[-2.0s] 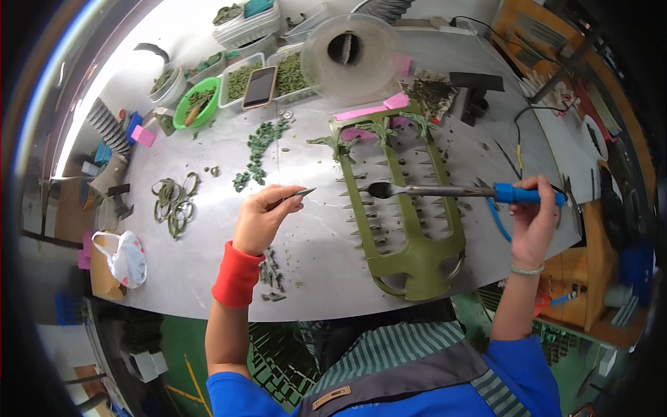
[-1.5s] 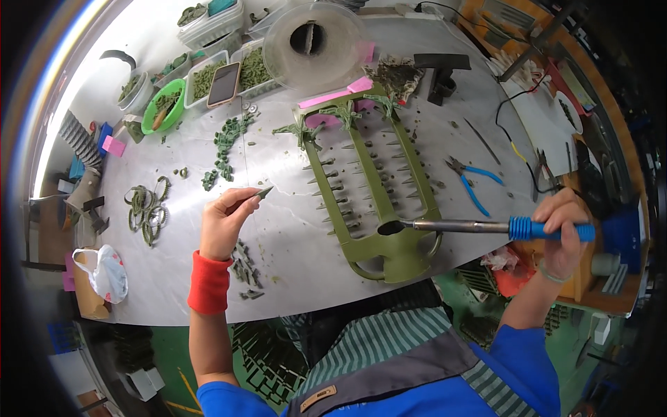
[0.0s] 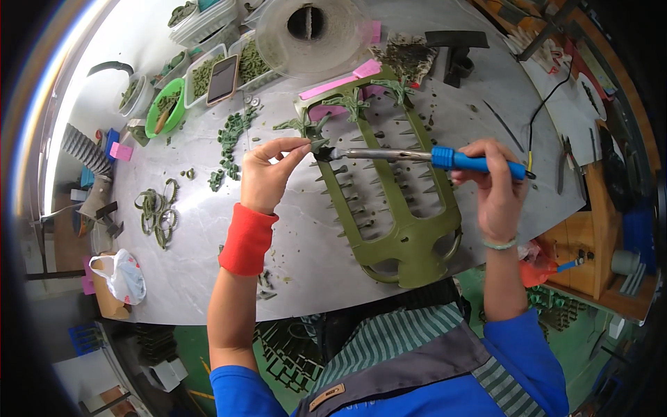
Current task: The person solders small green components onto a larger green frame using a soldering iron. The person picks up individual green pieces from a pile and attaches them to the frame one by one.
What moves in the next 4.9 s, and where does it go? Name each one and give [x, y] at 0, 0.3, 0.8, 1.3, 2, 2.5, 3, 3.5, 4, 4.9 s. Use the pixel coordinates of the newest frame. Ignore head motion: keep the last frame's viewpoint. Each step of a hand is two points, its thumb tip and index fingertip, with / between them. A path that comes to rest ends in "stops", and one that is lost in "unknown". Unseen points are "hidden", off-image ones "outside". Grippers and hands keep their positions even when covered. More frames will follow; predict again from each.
blue-handled soldering iron: [422, 156] [442, 176] [434, 189] [437, 170] [441, 175] [440, 193] [451, 185] [454, 190] [458, 195] [460, 203]
small green spike piece: hidden hidden [242, 238] [316, 159] [321, 161] stops
small green spike piece: hidden hidden hidden hidden hidden [252, 251] [313, 198] [333, 172] [329, 177] [329, 177]
left hand: [304, 150]/[305, 144] [242, 163]/[245, 163] [243, 240]/[236, 233] [307, 169]/[307, 163] [306, 168]/[304, 159] [256, 253]/[246, 257] [300, 207]/[301, 199] [317, 177]/[318, 169] [227, 189]/[221, 184] [242, 227]/[242, 217]
right hand: [493, 147]/[470, 152] [527, 161]/[504, 170] [521, 166]/[500, 178] [513, 157]/[491, 164] [516, 157]/[495, 165] [524, 167]/[504, 176] [529, 168]/[507, 175] unknown

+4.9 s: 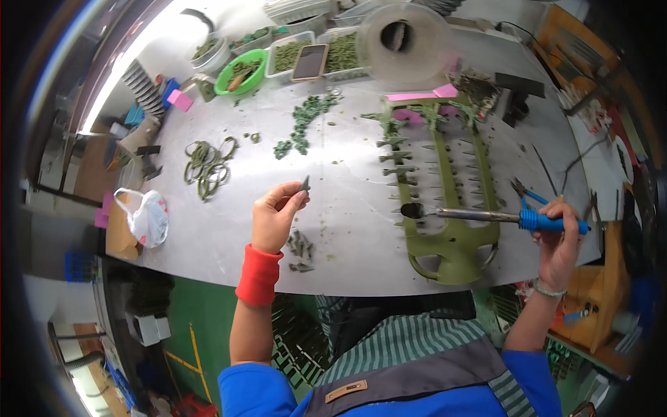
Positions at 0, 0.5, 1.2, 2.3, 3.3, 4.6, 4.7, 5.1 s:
blue-handled soldering iron: [502, 217] [495, 200] [501, 217] [498, 222] [502, 223] [504, 224] stops
small green spike piece: [305, 185] [407, 181] [400, 184] stops
small green spike piece: hidden hidden hidden [278, 213] [262, 227] [401, 199] stops
left hand: [302, 195]/[303, 186] [390, 185]/[391, 177] [293, 169]/[294, 169] [271, 212]/[268, 211] [258, 234]/[256, 226] [366, 187]/[365, 180] [305, 178]/[300, 180] [311, 203]/[298, 200]
right hand: [569, 209]/[552, 216] [553, 194]/[538, 197] [566, 204]/[552, 214] [566, 209]/[550, 218] stops

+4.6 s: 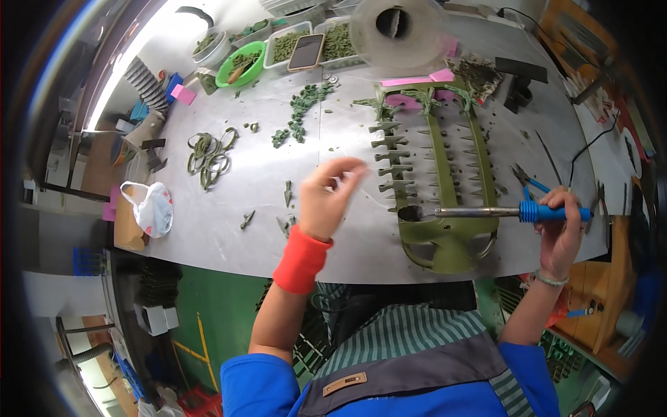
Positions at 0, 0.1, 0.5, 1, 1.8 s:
blue-handled soldering iron: [502, 213] [500, 215] [500, 217] [504, 218] [487, 200]
small green spike piece: [288, 193] [291, 193] [302, 193] [302, 196] [403, 197]
left hand: [359, 174]/[358, 167] [299, 167]/[296, 168] [308, 192]/[295, 189] [297, 203]/[295, 193] [385, 200]/[388, 190]
right hand: [571, 198]/[555, 205] [567, 199]/[552, 207] [569, 199]/[552, 208] [575, 202]/[558, 211] [549, 187]/[533, 192]

